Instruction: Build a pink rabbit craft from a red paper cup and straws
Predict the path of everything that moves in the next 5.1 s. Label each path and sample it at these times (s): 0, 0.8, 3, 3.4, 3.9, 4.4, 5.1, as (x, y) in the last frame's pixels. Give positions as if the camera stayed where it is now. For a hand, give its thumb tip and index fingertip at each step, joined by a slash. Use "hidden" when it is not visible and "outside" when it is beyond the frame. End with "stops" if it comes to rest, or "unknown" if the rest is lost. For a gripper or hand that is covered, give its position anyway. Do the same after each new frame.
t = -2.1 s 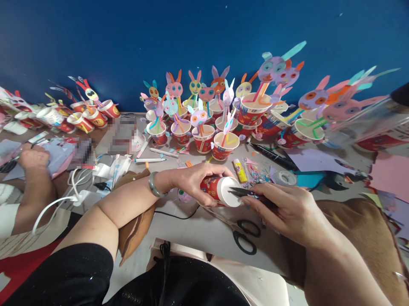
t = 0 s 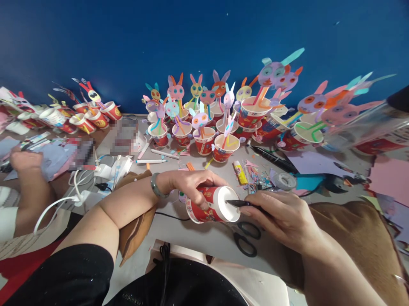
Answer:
red paper cup: (211, 204) (209, 153) (216, 207) (239, 181) (239, 184) (234, 178) (232, 179)
bunch of orange straws: hidden (204, 190) (289, 244) (331, 183) (327, 202) (324, 208) (320, 217)
small black pointed tool: (244, 204) (228, 191) hidden hidden hidden hidden hidden
left hand: (203, 218)/(228, 206) (217, 158)/(211, 138) (235, 206)/(238, 196) (228, 205)/(251, 165) (231, 213)/(238, 174) (234, 199)/(238, 166) (234, 198)/(236, 169)
right hand: (243, 205)/(247, 211) (227, 190)/(233, 193) (232, 198)/(226, 194) (273, 168)/(267, 168) (250, 175)/(253, 172) unknown

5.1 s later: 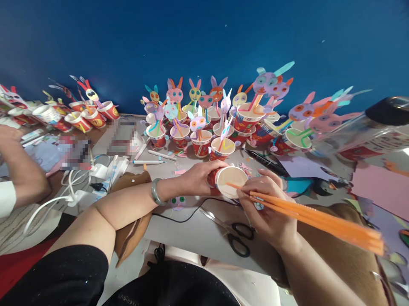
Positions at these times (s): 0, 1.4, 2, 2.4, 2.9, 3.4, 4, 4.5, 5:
red paper cup: (228, 181) (226, 184) (224, 185) (224, 181) (220, 176) (215, 169) (216, 175) (215, 174) (218, 183)
bunch of orange straws: (307, 216) (300, 212) (273, 219) (295, 191) (263, 196) (249, 203) (241, 203) (234, 218) (282, 181)
left hand: (229, 199)/(232, 171) (226, 200)/(230, 174) (223, 200)/(229, 177) (219, 198)/(229, 173) (225, 199)/(228, 162) (217, 179)/(222, 154) (216, 184)/(220, 163) (218, 183)/(220, 162) (232, 208)/(231, 169)
right hand: (240, 191)/(244, 194) (241, 194)/(241, 197) (239, 193)/(234, 194) (251, 174)/(246, 172) (231, 180)/(226, 179) (234, 180)/(234, 182) (233, 187)/(233, 186) (231, 206)/(225, 201) (245, 178)/(233, 182)

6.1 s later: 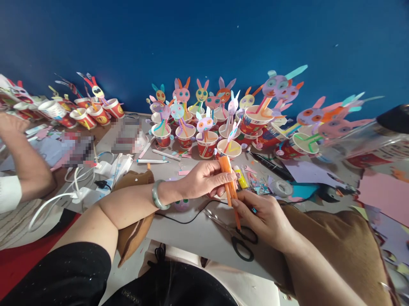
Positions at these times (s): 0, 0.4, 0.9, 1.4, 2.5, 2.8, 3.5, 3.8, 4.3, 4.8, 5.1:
bunch of orange straws: (229, 187) (229, 185) (229, 189) (231, 197) (229, 204) (230, 203) (247, 196) (244, 200) (244, 202) (242, 204) (242, 198)
left hand: (241, 173)/(233, 182) (240, 174)/(230, 183) (245, 176)/(232, 187) (247, 188)/(236, 192) (243, 200)/(257, 193) (245, 198)/(255, 188) (238, 198)/(250, 186) (238, 205)/(244, 201) (235, 204)/(246, 202) (241, 206)/(242, 204) (246, 195)/(236, 195)
right hand: (231, 199)/(238, 212) (235, 195)/(233, 193) (241, 197)/(229, 192) (240, 194)/(248, 186) (229, 202)/(228, 210) (230, 199)/(231, 207) (247, 184)/(249, 193) (245, 187)/(249, 198) (246, 189)/(247, 198) (243, 192)/(241, 199) (238, 192)/(239, 198)

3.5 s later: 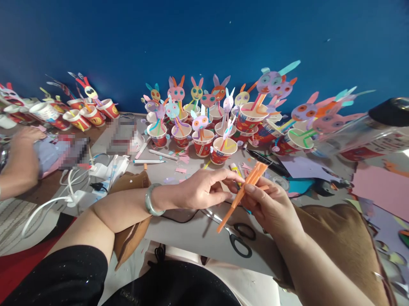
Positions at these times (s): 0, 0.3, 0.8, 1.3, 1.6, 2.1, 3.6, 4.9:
bunch of orange straws: (243, 193) (240, 197) (240, 200) (238, 202) (238, 195) (238, 205) (229, 197) (224, 202)
left hand: (234, 196)/(246, 183) (235, 203)/(240, 199) (231, 202)/(242, 199) (237, 204)/(239, 201) (242, 192)/(232, 192) (242, 208)/(236, 190) (244, 192)/(230, 204) (243, 191)/(225, 205)
right hand: (243, 182)/(245, 190) (241, 185)/(245, 196) (242, 186)/(243, 196) (239, 189)/(238, 196) (234, 190)/(236, 196) (232, 203)/(236, 209) (228, 198)/(231, 202) (233, 197)/(234, 199)

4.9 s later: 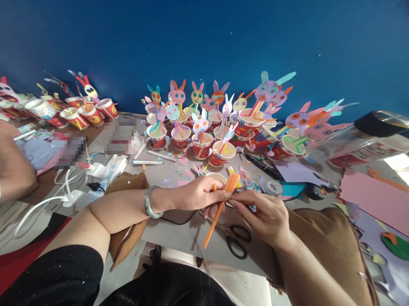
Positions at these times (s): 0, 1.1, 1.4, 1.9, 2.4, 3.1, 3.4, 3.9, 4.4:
bunch of orange straws: (222, 204) (231, 198) (225, 197) (225, 201) (224, 205) (223, 204) (224, 208) (226, 215) (227, 210)
left hand: (241, 193)/(223, 207) (236, 181)/(235, 197) (238, 184)/(227, 195) (244, 193)/(224, 201) (244, 192)/(220, 204) (242, 192)/(223, 208) (245, 198)/(225, 210) (240, 205)/(243, 217) (240, 212)/(237, 218)
right hand: (231, 199)/(231, 201) (246, 191)/(234, 186) (237, 191)/(229, 187) (232, 197)/(233, 206) (234, 199)/(229, 198) (232, 197)/(231, 201) (231, 201)/(225, 197) (230, 210)/(222, 202) (233, 204)/(221, 195)

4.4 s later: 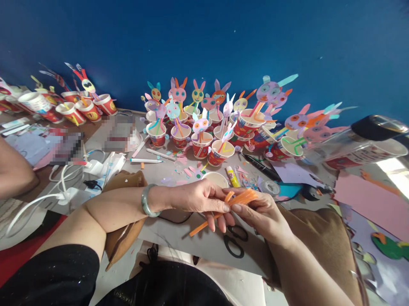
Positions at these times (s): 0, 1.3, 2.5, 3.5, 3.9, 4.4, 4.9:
left hand: (240, 212)/(236, 218) (244, 219)/(230, 224) (247, 221)/(232, 214) (241, 196)/(236, 213) (240, 200)/(237, 215) (242, 201)/(233, 207) (242, 200)/(233, 206)
right hand: (232, 204)/(220, 195) (230, 201)/(229, 205) (231, 196)/(230, 200) (235, 195)/(228, 191) (233, 197)/(229, 198) (233, 197)/(229, 202) (238, 196)/(229, 197)

